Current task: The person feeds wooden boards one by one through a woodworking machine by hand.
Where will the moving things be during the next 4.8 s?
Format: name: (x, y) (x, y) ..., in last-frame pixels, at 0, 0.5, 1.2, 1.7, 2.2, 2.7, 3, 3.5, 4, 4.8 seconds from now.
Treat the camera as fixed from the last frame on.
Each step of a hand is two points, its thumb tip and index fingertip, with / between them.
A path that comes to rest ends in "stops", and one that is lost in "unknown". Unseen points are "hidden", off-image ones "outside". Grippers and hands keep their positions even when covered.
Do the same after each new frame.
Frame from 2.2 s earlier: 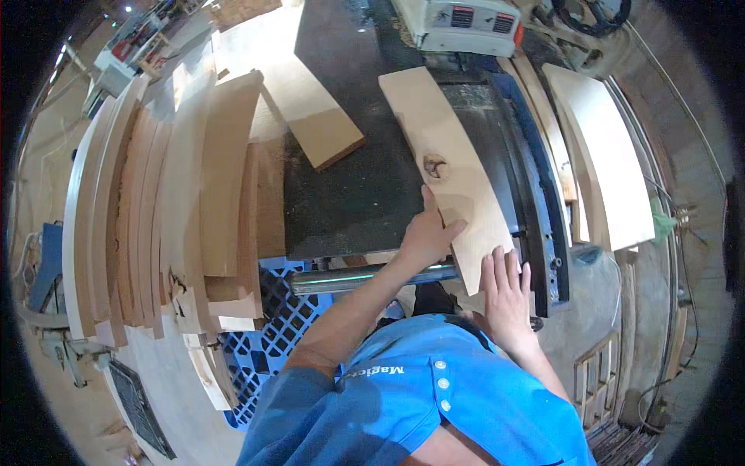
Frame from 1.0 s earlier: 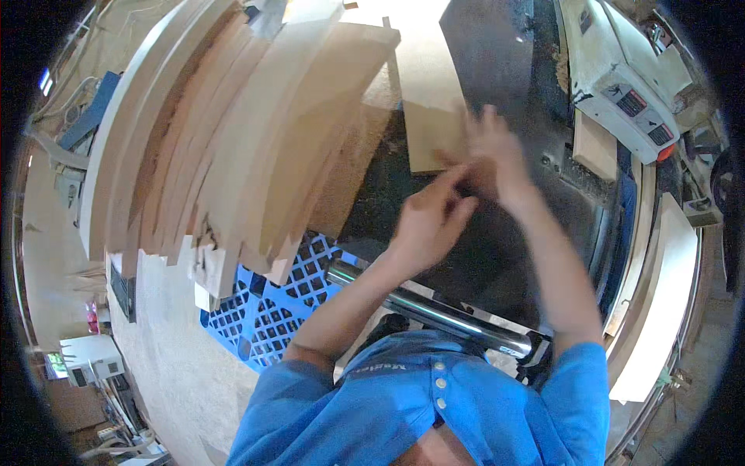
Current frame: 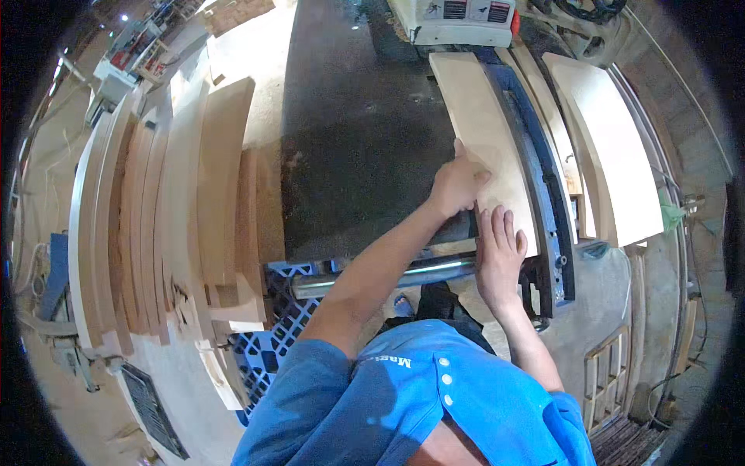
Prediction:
narrow wooden board with a knot: (425, 54) (425, 54) (425, 54) (425, 54) (425, 54) (425, 54) (298, 59) (443, 158) (489, 127) (456, 59)
plain narrow wooden board: (485, 142) (465, 85) (447, 51) hidden hidden hidden hidden hidden hidden (307, 103)
thin wooden strip: hidden (327, 59) (335, 70) (469, 144) (488, 96) (475, 61) hidden hidden hidden hidden
left hand: (488, 178)/(449, 146) (453, 100)/(440, 90) (357, 151)/(346, 140) (494, 193)/(457, 158) (494, 109)/(480, 98) (308, 91)/(279, 82) (321, 88)/(289, 85) (440, 202)/(413, 178) (494, 165)/(464, 138) (338, 104)/(297, 100)
right hand: (485, 243)/(488, 211) (461, 136)/(459, 111) (377, 123)/(368, 103) (509, 270)/(504, 237) (512, 167)/(511, 163) (486, 109)/(480, 82) (456, 161)/(440, 127) (474, 277)/(468, 238) (527, 224)/(522, 199) (446, 127)/(438, 92)

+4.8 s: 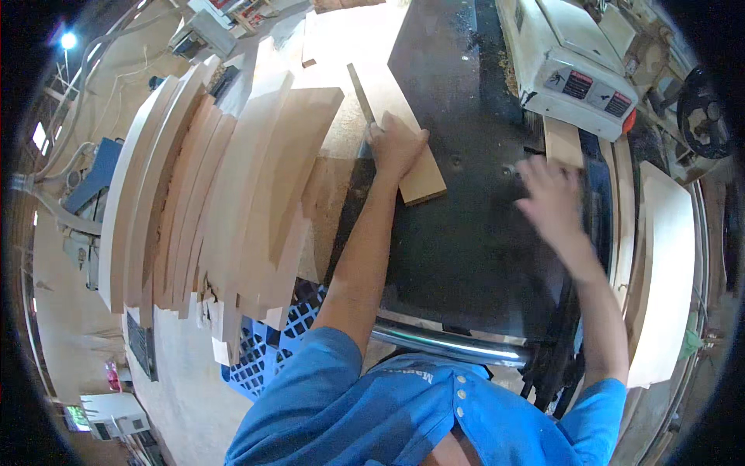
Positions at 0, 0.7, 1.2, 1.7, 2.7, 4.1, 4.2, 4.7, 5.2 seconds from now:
plain narrow wooden board: (396, 126) (540, 265) (556, 191) (359, 135) stops
wide pale wooden panel: (663, 274) (663, 274) (663, 274) (663, 279) (558, 394) (534, 170) (532, 163) (466, 40) (466, 40)
plain medium-width wooden board: hidden hidden hidden hidden (666, 307) (666, 307) (666, 307) (653, 293) (664, 297)
left hand: (427, 136)/(387, 115) (528, 299)/(513, 249) (555, 181)/(544, 155) (592, 226)/(590, 209) (494, 351)/(511, 294) (474, 163)/(462, 128) (476, 154)/(464, 121) (487, 94)/(478, 71) (589, 308)/(600, 285)
right hand: (526, 207)/(532, 168) (521, 384)/(530, 353) (565, 271)/(565, 263) (675, 303)/(683, 296) (573, 437)/(605, 395) (528, 239)/(533, 217) (529, 230)/(534, 208) (647, 371)/(644, 365) (663, 392)/(661, 379)

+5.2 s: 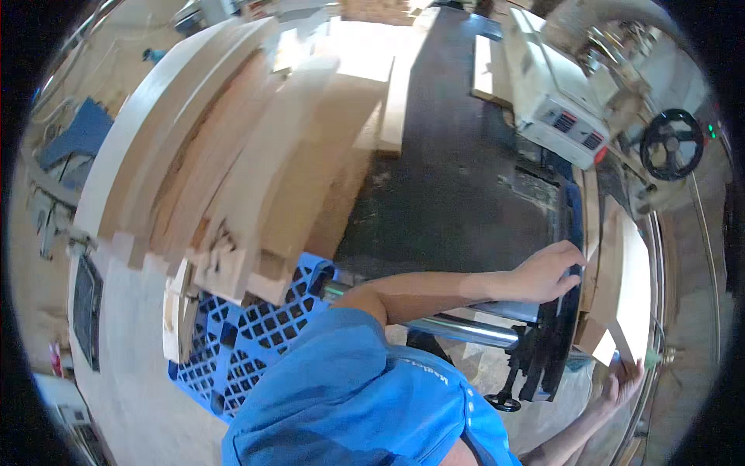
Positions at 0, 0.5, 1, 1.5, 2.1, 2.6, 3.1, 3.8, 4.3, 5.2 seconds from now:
plain narrow wooden board: (396, 93) (396, 93) (396, 93) (396, 93) (381, 126) (482, 248) (519, 290) (549, 187) (555, 165) hidden
wide pale wooden panel: (492, 72) (492, 72) (492, 72) (492, 72) (492, 72) (492, 72) (492, 72) (492, 72) (450, 114) (523, 234)
plain medium-width wooden board: (629, 285) (546, 299) (506, 280) (532, 223) (522, 156) hidden hidden hidden hidden hidden
left hand: (574, 280)/(581, 263) (508, 294)/(501, 245) (479, 293)/(470, 252) (515, 225)/(508, 189) (388, 143)/(375, 126) (471, 280)/(458, 253) (503, 313)/(497, 281) (543, 183)/(536, 178) (407, 136)/(385, 117) (483, 275)/(478, 238)
right hand: (640, 365)/(635, 356) (563, 394)/(566, 376) (458, 373)/(502, 351) (468, 305)/(497, 268) (499, 183)/(521, 154) (448, 351)/(476, 310) (480, 388)/(490, 366) (550, 253)/(550, 253) (469, 179)/(483, 153) (535, 327)/(539, 305)

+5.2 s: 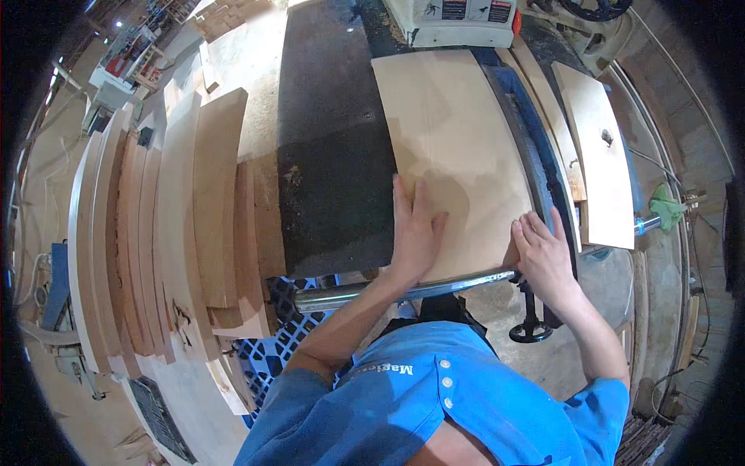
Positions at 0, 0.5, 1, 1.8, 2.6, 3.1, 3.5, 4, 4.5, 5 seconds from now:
wide pale wooden panel: (458, 157) (434, 92) (309, 62) stops
plain medium-width wooden board: hidden (303, 72) (297, 81) (404, 196) (475, 132) (449, 88) (314, 67) stops
wide wooden board with a knot hole: (598, 151) (598, 151) (598, 151) (598, 151) (598, 151) (598, 151) (593, 161) (605, 138) (553, 180) (468, 159)
left hand: (443, 215)/(419, 181) (412, 106)/(395, 81) (289, 106)/(261, 107) (398, 280)/(370, 241) (457, 180)/(422, 141) (419, 82)/(402, 72) (368, 114)/(358, 102) (371, 164)/(367, 139) (374, 266)/(373, 231) (379, 253)/(377, 223)
right hand: (526, 247)/(521, 221) (495, 153)/(492, 117) (357, 112)/(350, 80) (484, 318)/(485, 291) (516, 244)/(517, 213) (484, 134)/(486, 111) (632, 239)/(629, 244) (643, 209)/(636, 199) (607, 299)/(604, 270) (517, 243)/(513, 226)

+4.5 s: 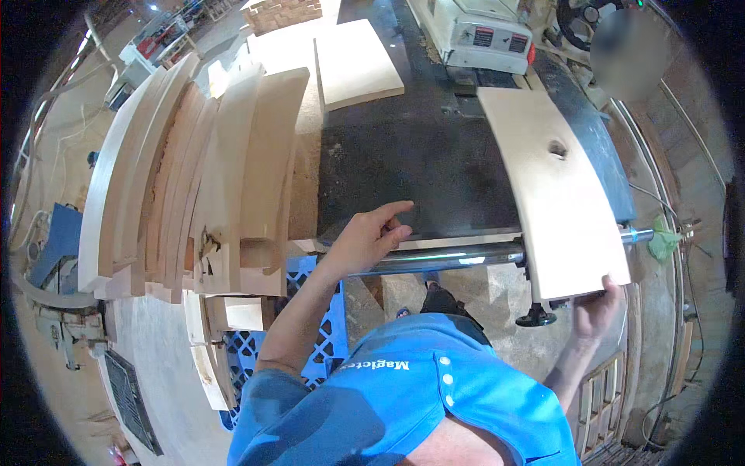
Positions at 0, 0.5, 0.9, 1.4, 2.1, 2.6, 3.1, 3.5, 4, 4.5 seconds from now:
wide pale wooden panel: (356, 64) (356, 64) (356, 64) (356, 64) (350, 63) (374, 75) (454, 188) (486, 168) (468, 111) (441, 69)
plain medium-width wooden board: (366, 70) (366, 70) (366, 70) (366, 70) (366, 70) (366, 70) (366, 70) (366, 70) (366, 70) (351, 67)
wide wooden board with a knot hole: (556, 184) (488, 159) (486, 166) (480, 128) (450, 80) stops
left hand: (406, 230)/(407, 202) (409, 225)/(408, 201) (453, 207)/(427, 181) (461, 151)/(443, 140) (338, 99)/(308, 98) (371, 118)/(350, 111) (445, 255)/(410, 222) (462, 213)/(436, 181) (448, 125)/(438, 112) (373, 146)/(363, 135)
right hand: (607, 279)/(602, 257) (526, 228)/(523, 217) (488, 278)/(507, 239) (476, 216)/(472, 181) (382, 109)/(388, 78) (410, 90)/(419, 78) (511, 300)/(509, 248) (510, 280)/(514, 243) (498, 184)/(495, 155) (384, 107)/(379, 80)

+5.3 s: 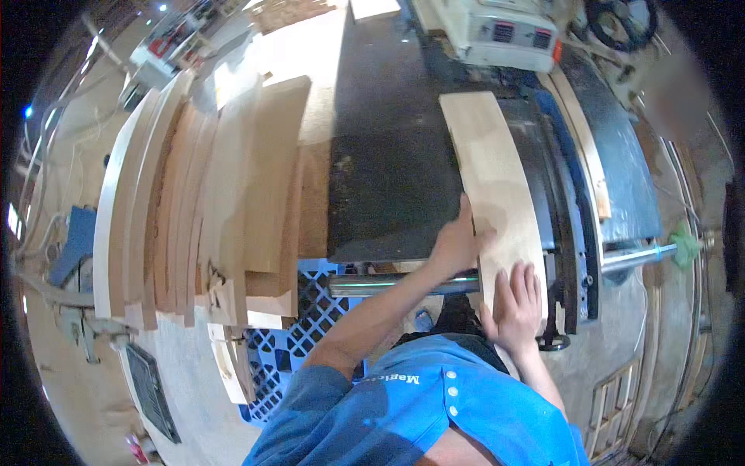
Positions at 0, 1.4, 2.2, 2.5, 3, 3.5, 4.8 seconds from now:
wide pale wooden panel: (458, 70) (458, 70) (458, 70) (458, 70) (374, 56) (389, 93) (493, 102)
plain medium-width wooden board: (501, 198) (492, 77) stops
wide wooden board with a knot hole: (374, 8) (398, 117) (520, 155) (511, 108) (482, 73) hidden hidden
left hand: (491, 236)/(457, 200) (403, 150)/(381, 143) (505, 215)/(477, 189) (494, 158)/(462, 136) (408, 92)/(384, 73) (388, 137)/(363, 137) (478, 112)/(459, 104)
right hand: (484, 304)/(503, 273) (435, 153)/(448, 128) (492, 257)/(508, 226) (487, 195)/(497, 163) (466, 104)/(477, 79) (416, 149)/(435, 113) (528, 171)/(525, 140)

